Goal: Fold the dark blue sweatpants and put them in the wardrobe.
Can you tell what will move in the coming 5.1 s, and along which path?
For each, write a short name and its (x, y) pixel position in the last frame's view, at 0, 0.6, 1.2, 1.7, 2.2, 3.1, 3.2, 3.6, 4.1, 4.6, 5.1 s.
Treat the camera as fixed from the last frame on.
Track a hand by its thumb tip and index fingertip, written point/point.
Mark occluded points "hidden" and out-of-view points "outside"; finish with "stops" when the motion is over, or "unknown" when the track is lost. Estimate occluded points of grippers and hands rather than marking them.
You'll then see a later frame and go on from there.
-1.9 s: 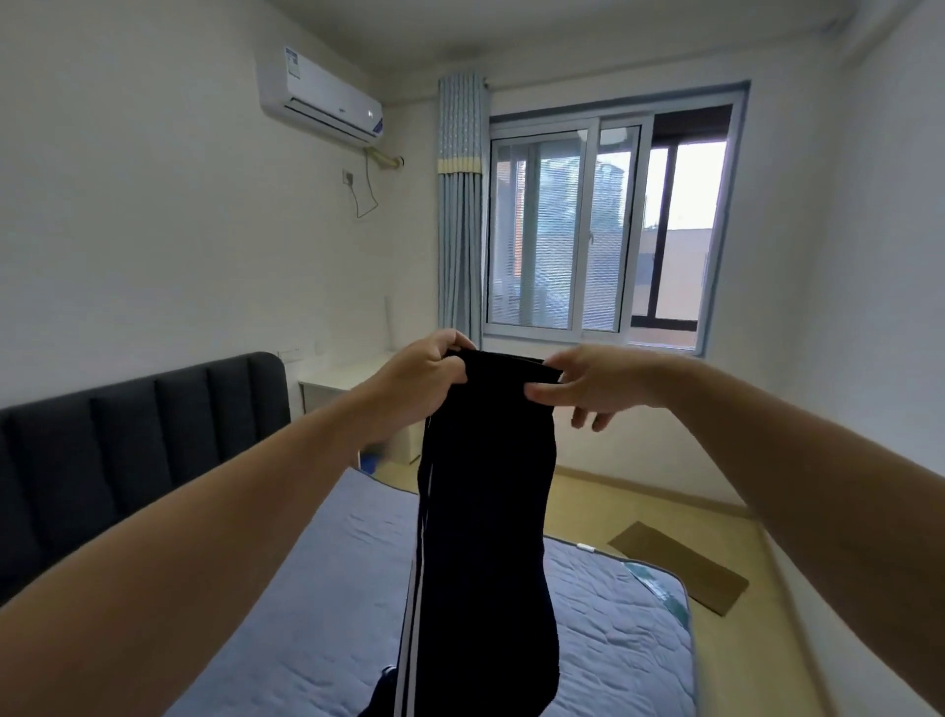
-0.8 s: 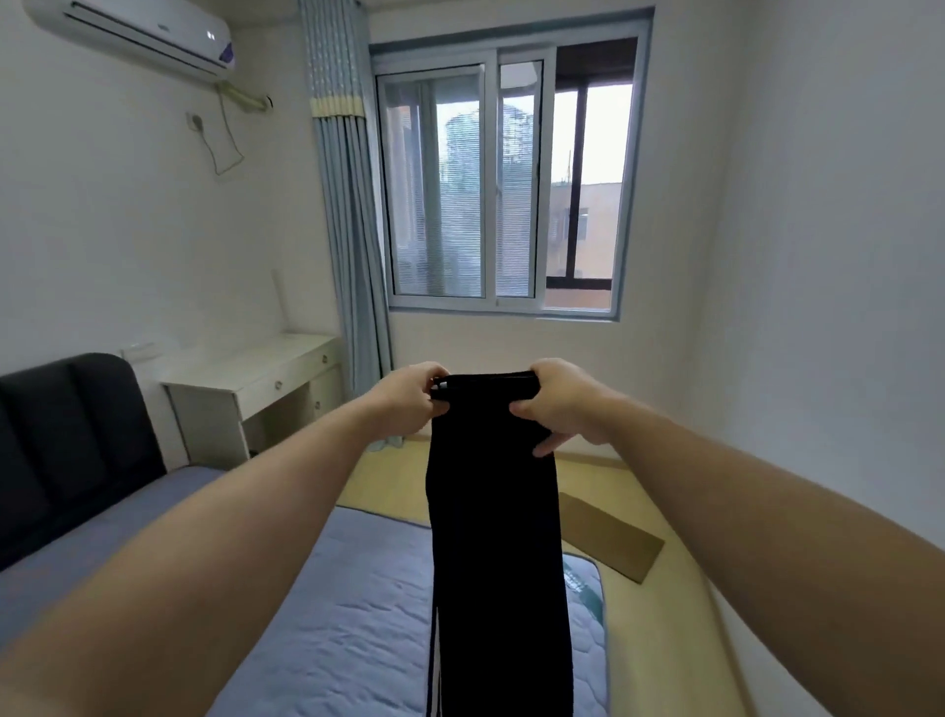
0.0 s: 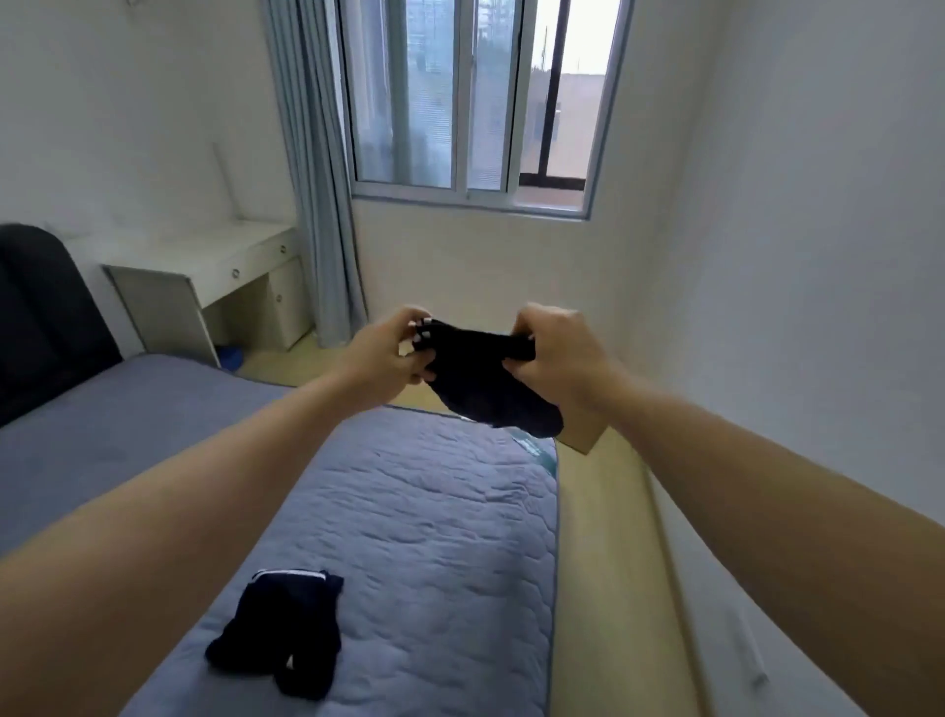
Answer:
dark blue sweatpants with white stripes: (487, 384) outside outside outside outside outside (453, 713) outside outside outside outside
left hand: (421, 353)/(427, 332) outside outside (404, 677)/(413, 665) (430, 674)/(436, 660) (439, 663)/(435, 648) (448, 713)/(436, 693) outside outside outside outside
right hand: (512, 360)/(521, 345) outside outside (451, 700)/(455, 694) (464, 684)/(467, 678) (473, 651)/(473, 651) (470, 650)/(468, 647) outside/(407, 696) outside outside outside

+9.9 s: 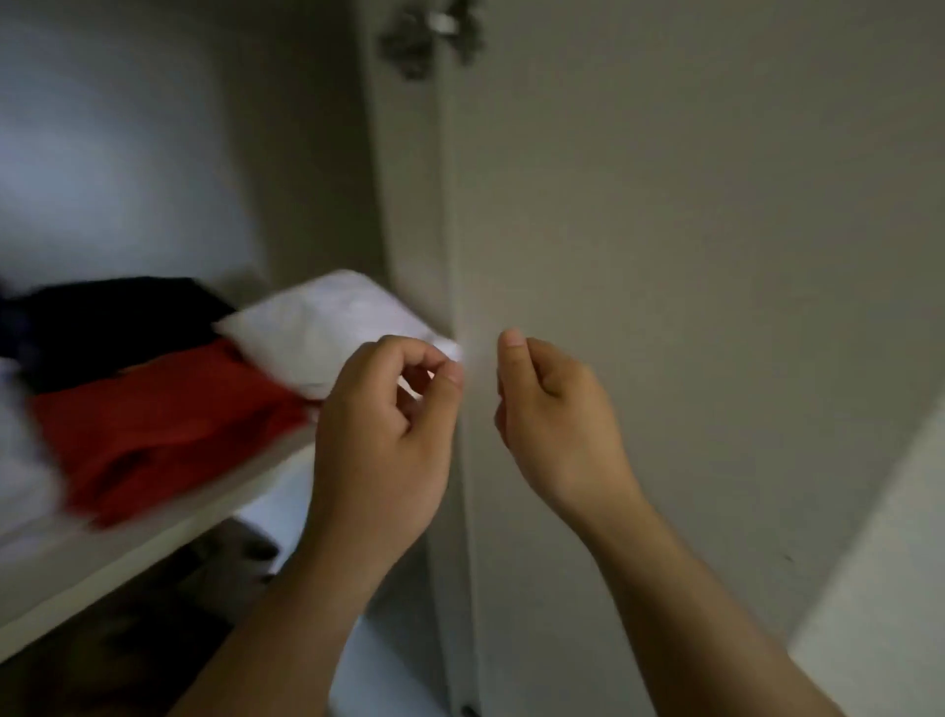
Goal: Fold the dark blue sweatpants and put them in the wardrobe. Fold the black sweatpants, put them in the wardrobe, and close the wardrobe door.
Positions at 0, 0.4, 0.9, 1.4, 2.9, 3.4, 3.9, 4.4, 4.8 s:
left hand: (454, 366)/(451, 375) outside unknown
right hand: (511, 327)/(516, 402) outside unknown

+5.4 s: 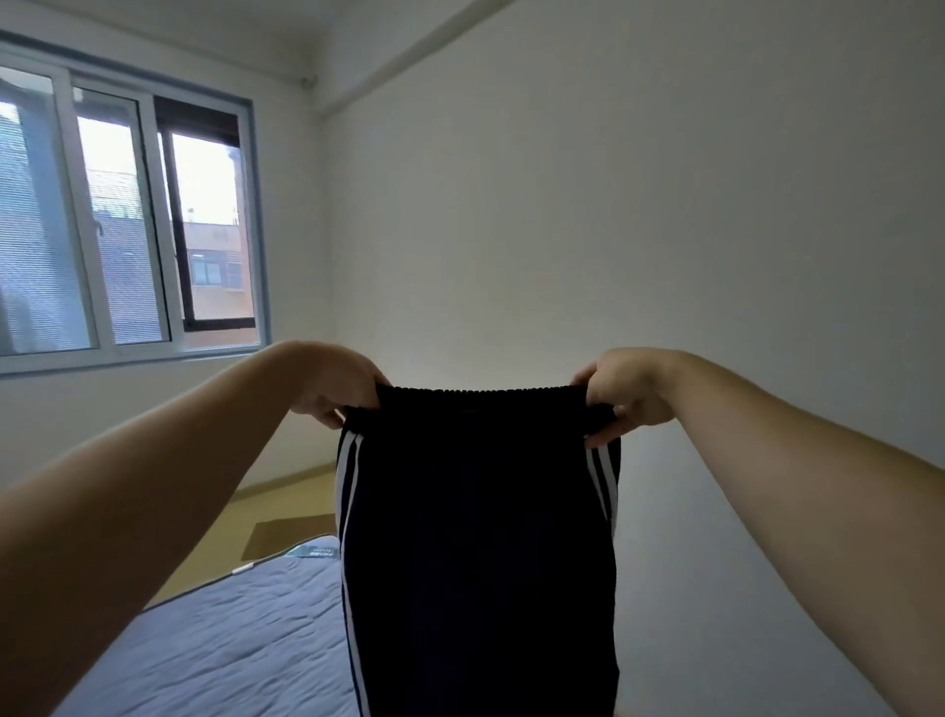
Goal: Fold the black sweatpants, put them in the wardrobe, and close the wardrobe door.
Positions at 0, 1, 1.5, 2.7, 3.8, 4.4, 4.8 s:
black sweatpants with white stripes: (480, 554) (502, 547) (502, 534) (520, 541) (474, 551) (474, 583) (434, 589)
left hand: (366, 422)/(394, 427) (396, 406)/(421, 418) (432, 425)/(434, 417) (511, 408)/(519, 392) (458, 407)/(461, 402) (455, 438)/(439, 427) (404, 475)/(407, 475)
right hand: (581, 424)/(568, 419) (607, 433)/(597, 427) (597, 418)/(601, 406) (582, 365)/(560, 344) (472, 412)/(515, 432) (470, 461)/(502, 438) (439, 488)/(442, 473)

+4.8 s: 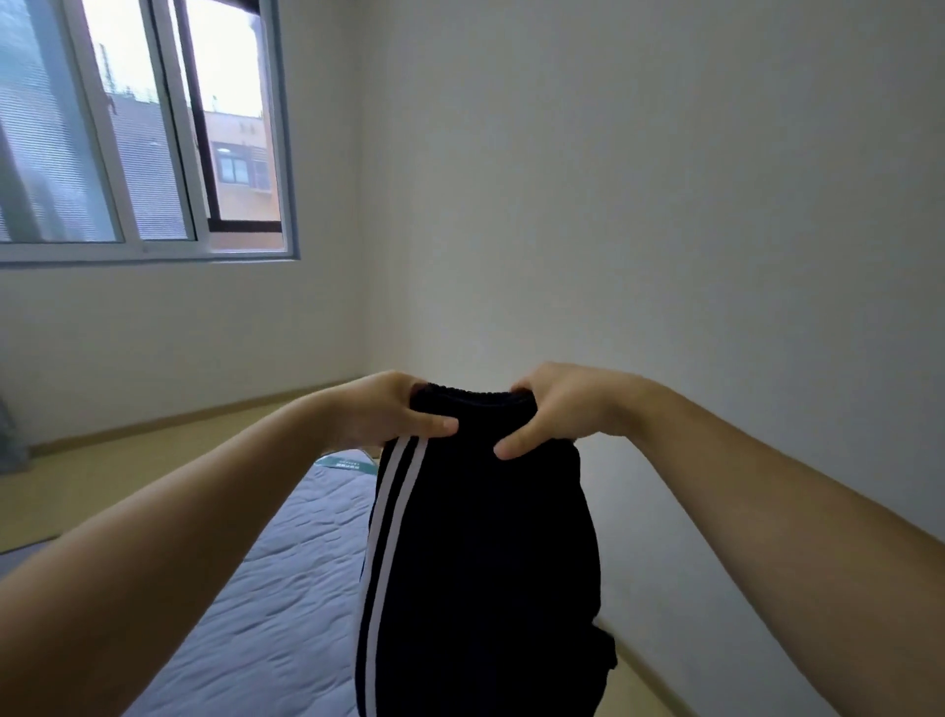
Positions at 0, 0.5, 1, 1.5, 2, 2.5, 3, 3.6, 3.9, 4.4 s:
black sweatpants with white stripes: (484, 569) (423, 581) (375, 520) (368, 392) (379, 437) (402, 464) (389, 491) (379, 433) (381, 381) (381, 645)
left hand: (457, 436)/(457, 432) (402, 467)/(416, 482) (359, 368)/(347, 361) (354, 231)/(349, 223) (357, 190)/(350, 182) (367, 193)/(356, 188) (367, 281)/(356, 271) (339, 303)/(336, 288) (343, 254)/(340, 230) (349, 667)/(347, 625)
right hand: (502, 458)/(504, 438) (468, 490)/(465, 489) (390, 377)/(399, 362) (457, 440)/(446, 429) (465, 450)/(469, 445) (542, 495)/(531, 478) (420, 288)/(422, 294) (379, 294)/(386, 290) (392, 261)/(396, 243) (417, 650)/(416, 608)

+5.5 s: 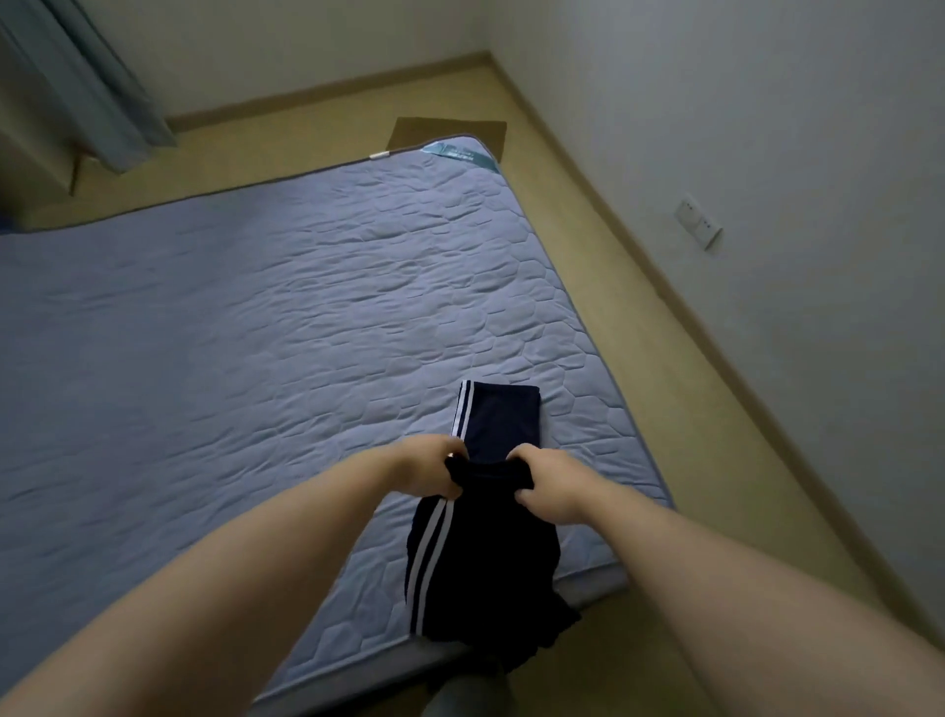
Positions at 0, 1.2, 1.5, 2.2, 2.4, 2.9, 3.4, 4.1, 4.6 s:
black sweatpants with white stripes: (484, 547) (495, 476) (490, 455) (488, 518) (490, 512) (641, 601) outside hidden hidden
left hand: (454, 492)/(464, 466) (479, 390)/(484, 379) (470, 394)/(476, 372) (449, 573)/(458, 552) (450, 563)/(461, 545) (633, 558)/(651, 536) outside unknown
right hand: (520, 494)/(510, 461) (512, 397)/(513, 385) (511, 399)/(511, 380) (489, 589)/(484, 548) (493, 571)/(486, 544) (657, 624)/(684, 568) outside unknown

